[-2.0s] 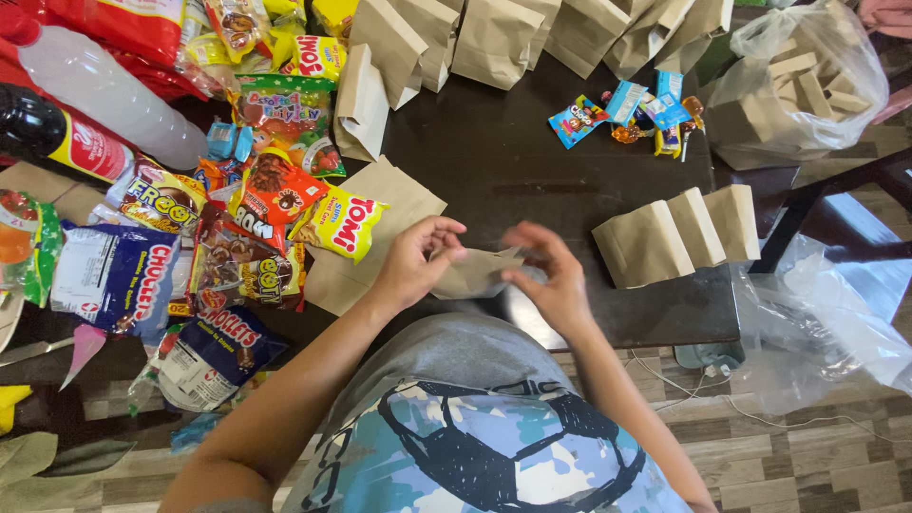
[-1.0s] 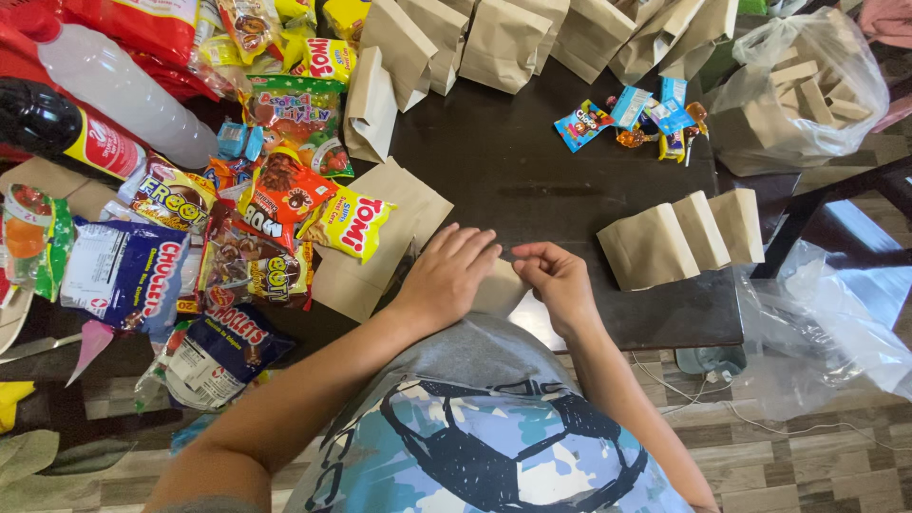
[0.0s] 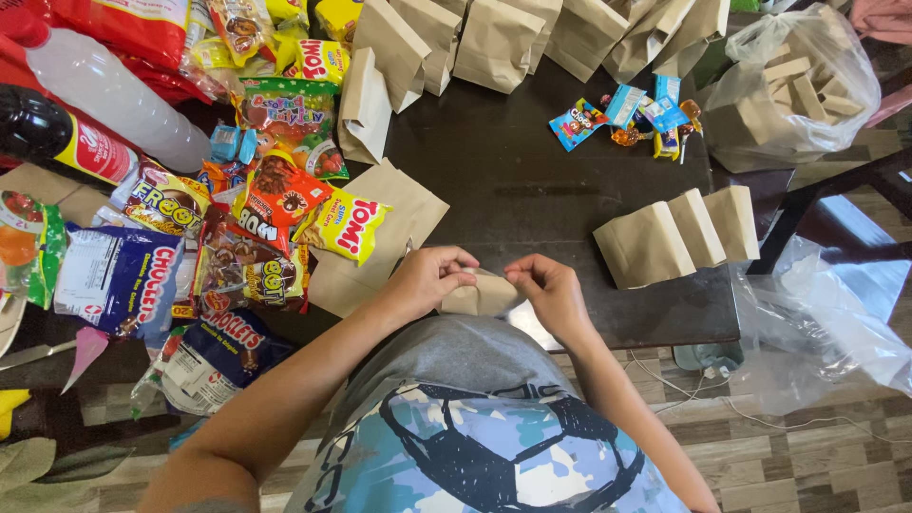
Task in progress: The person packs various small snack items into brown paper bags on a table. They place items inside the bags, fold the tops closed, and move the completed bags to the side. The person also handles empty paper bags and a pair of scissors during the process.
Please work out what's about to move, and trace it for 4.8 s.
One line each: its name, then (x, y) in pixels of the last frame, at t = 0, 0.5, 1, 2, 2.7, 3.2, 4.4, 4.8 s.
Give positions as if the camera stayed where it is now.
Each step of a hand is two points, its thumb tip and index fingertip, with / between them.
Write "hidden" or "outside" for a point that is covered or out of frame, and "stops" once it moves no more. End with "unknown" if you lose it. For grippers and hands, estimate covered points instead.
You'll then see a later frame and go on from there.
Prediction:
brown paper bag: (482, 294) (482, 287) (487, 284) (479, 335) (464, 346) (486, 324) (495, 208) (461, 85)
left hand: (472, 281)/(473, 273) (469, 261)/(476, 243) (499, 279)/(486, 257) (454, 321)/(466, 311) (439, 348)/(441, 325) (492, 326)/(484, 293) (467, 175)/(466, 172) (406, 208)/(399, 194)
right hand: (511, 274)/(509, 273) (502, 256)/(498, 255) (508, 272)/(506, 254) (503, 315)/(498, 305) (486, 324)/(481, 323) (499, 320)/(500, 303) (529, 197)/(535, 207) (496, 70)/(493, 68)

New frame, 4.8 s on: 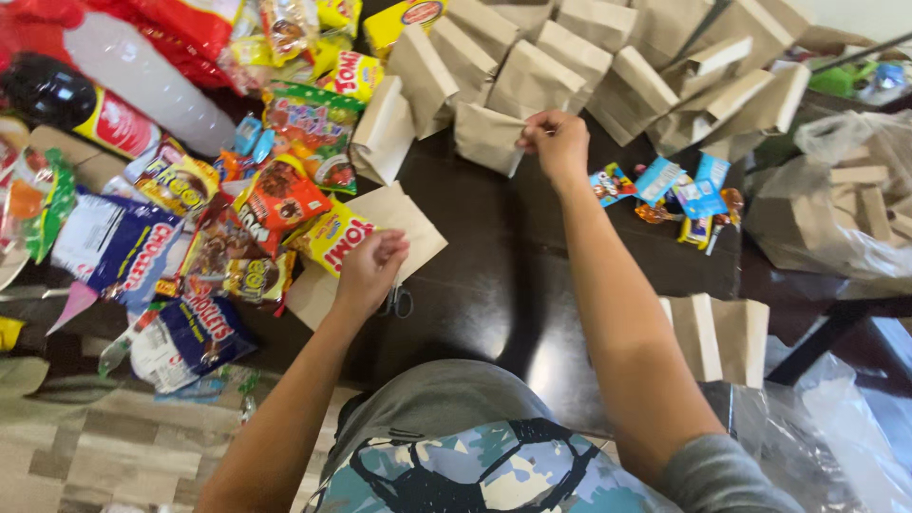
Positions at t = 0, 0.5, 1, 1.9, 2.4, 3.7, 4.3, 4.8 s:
brown paper bag: (489, 138) (510, 135) stops
brown paper bag: (395, 237) (395, 237) (405, 232) (391, 247) (349, 323) (440, 370) (449, 462) (459, 482)
left hand: (404, 251)/(401, 235) (394, 286)/(387, 270) (387, 263)/(387, 265) (362, 285)/(363, 278) (345, 323)/(345, 297) (434, 371)/(430, 355) (453, 468)/(448, 453) (451, 483)/(461, 473)
right hand: (529, 128)/(527, 125) (496, 222)/(517, 194) (462, 305)/(463, 288) (423, 323)/(423, 302) (377, 338)/(391, 285) (451, 366)/(454, 344) (463, 453)/(454, 456) (464, 472)/(466, 471)

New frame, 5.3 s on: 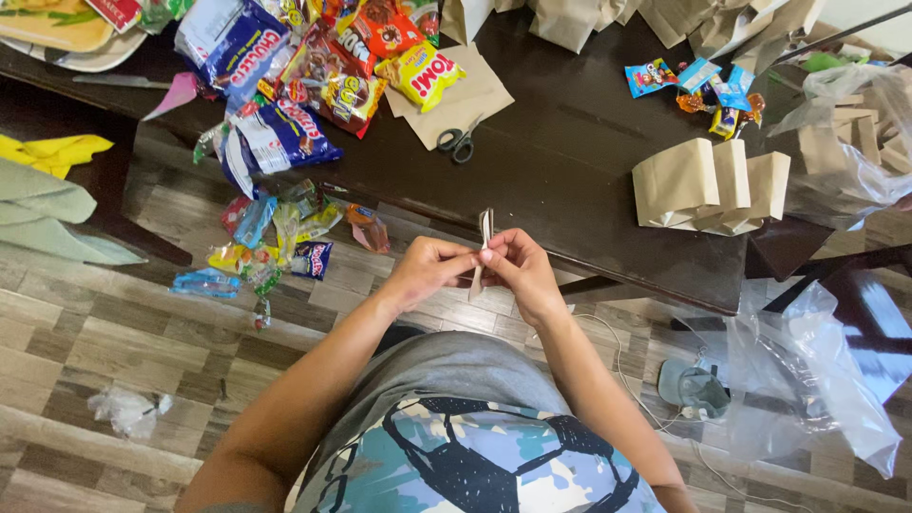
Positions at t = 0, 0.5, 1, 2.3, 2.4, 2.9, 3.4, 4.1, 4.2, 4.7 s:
brown paper bag: (482, 249) (448, 175) (456, 209) (471, 169) (473, 169) (479, 169) (466, 199) (467, 142) (454, 142) (467, 125)
left hand: (473, 259)/(482, 260) (456, 217)/(452, 213) (467, 217)/(453, 207) (467, 228)/(471, 218) (464, 225)/(466, 216) (442, 175)/(422, 132) (429, 114)/(465, 126) (409, 92)/(455, 80) (392, 113)/(441, 96) (405, 84)/(448, 75)
right hand: (487, 251)/(489, 247) (466, 213)/(467, 205) (476, 207)/(473, 209) (453, 151)/(442, 139) (450, 149)/(441, 136) (440, 159)/(445, 134) (431, 213)/(446, 179) (617, 171)/(619, 157) (603, 130)/(611, 117) (662, 57)/(711, 48)

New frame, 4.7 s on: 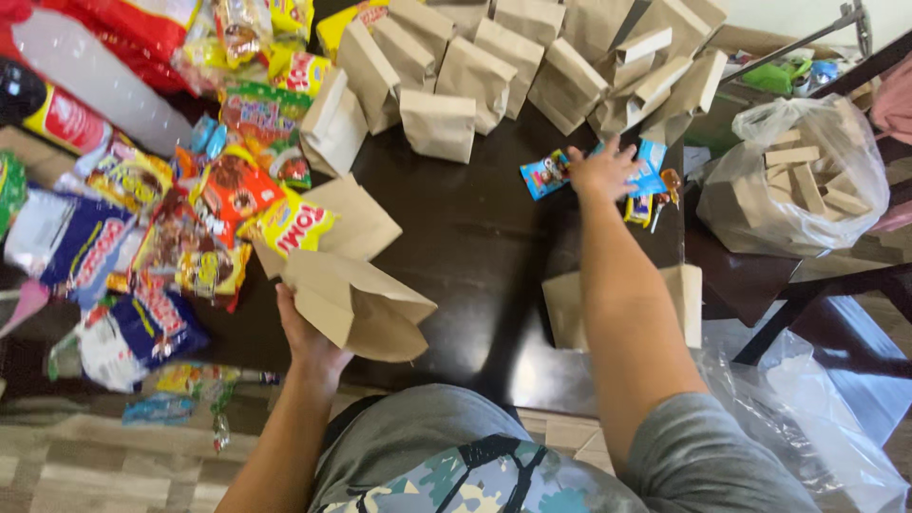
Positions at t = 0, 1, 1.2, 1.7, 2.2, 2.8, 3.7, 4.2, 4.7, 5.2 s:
brown paper bag: (359, 304) (384, 288) (373, 284) (389, 267) (394, 273) (409, 280) (408, 258) (414, 265) (414, 261) (435, 275)
blue snack packets: (547, 174) (472, 261) (493, 252) (479, 278) (400, 322) (392, 279) (403, 288) (410, 282) (406, 279) (435, 287)
yellow wrapped candy: hidden (481, 220) (480, 226) (459, 260) (459, 260) (469, 246) (483, 259) (408, 245) (402, 244) (430, 251)
orange wrapped lollipop: (575, 247) (575, 247) (575, 247) (575, 247) (575, 247) (575, 247) (575, 247) (540, 241) (507, 236) hidden
left hand: (279, 287)/(327, 259) (314, 255)/(364, 242) (300, 263)/(351, 242) (309, 268)/(370, 245) (329, 288)/(386, 259) (343, 267)/(389, 251) (333, 262)/(392, 248) (353, 269)/(406, 251) (358, 262)/(406, 244) (387, 267)/(433, 260)
right hand: (569, 152)/(618, 133) (480, 265)/(492, 216) (498, 245)/(504, 212) (493, 276)/(519, 247) (416, 321)/(423, 299) (467, 254)/(474, 231) (483, 291)/(477, 244) (544, 206)/(552, 189) (525, 253)/(520, 233) (450, 371)/(510, 246)

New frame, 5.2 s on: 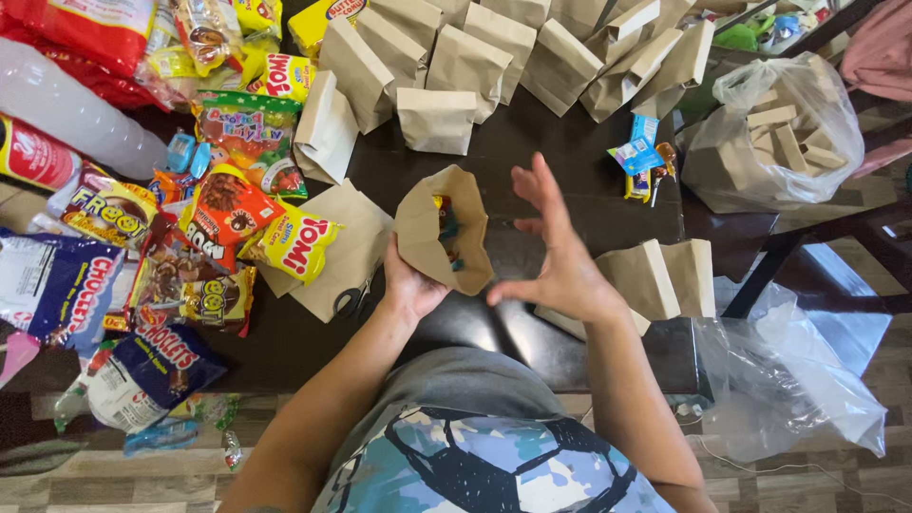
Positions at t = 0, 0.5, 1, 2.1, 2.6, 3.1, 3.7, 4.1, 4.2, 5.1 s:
brown paper bag: (445, 229) (468, 236) (471, 248) (463, 257) (480, 265) (475, 272) (488, 273) (468, 280) stops
yellow wrapped candy: (439, 204) (459, 230) (452, 242) hidden hidden hidden hidden hidden hidden hidden
left hand: (397, 227)/(441, 215) (422, 260)/(408, 250) (459, 275)/(451, 227) (443, 235)/(441, 232) (481, 261)/(485, 235) (463, 253)/(461, 250) (487, 277)/(480, 251) (465, 265)/(459, 253) (458, 261)/(457, 249) (462, 261)/(462, 237)
right hand: (487, 298)/(534, 167) (467, 289)/(498, 225) (472, 279)/(500, 238) (499, 245)/(506, 243) (503, 236)/(508, 229) (502, 255)/(502, 249) (498, 269)/(499, 246) (497, 266)/(498, 260) (499, 262)/(497, 254) (490, 267)/(487, 258)

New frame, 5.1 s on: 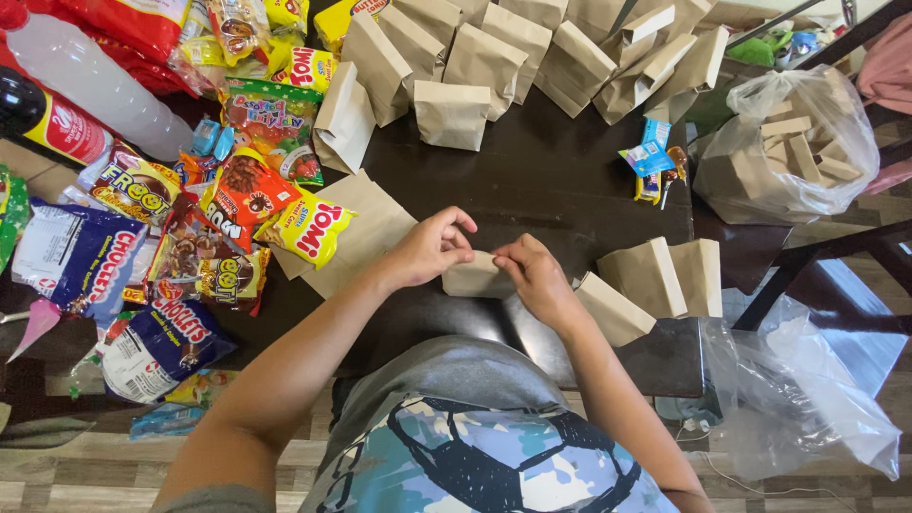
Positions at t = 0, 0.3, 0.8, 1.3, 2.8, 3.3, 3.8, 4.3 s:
brown paper bag: (476, 275) (475, 284) (478, 264) (484, 254) (476, 276) (467, 290) (444, 270) (424, 141)
brown paper bag: (359, 232) (359, 232) (359, 232) (359, 232) (359, 232) (359, 232) (359, 232) (386, 214)
left hand: (470, 255)/(471, 232) (466, 248)/(475, 228) (482, 254)/(473, 243) (475, 238)/(478, 217) (454, 243)/(456, 231) (465, 274)/(457, 267) (433, 253)/(435, 245) (391, 244)/(396, 239)
right hand: (498, 261)/(494, 253) (501, 252)/(494, 247) (496, 252)/(494, 238) (519, 237)/(517, 227) (511, 246)/(508, 239) (486, 272)/(488, 266) (488, 257)/(483, 249) (468, 140)/(465, 137)

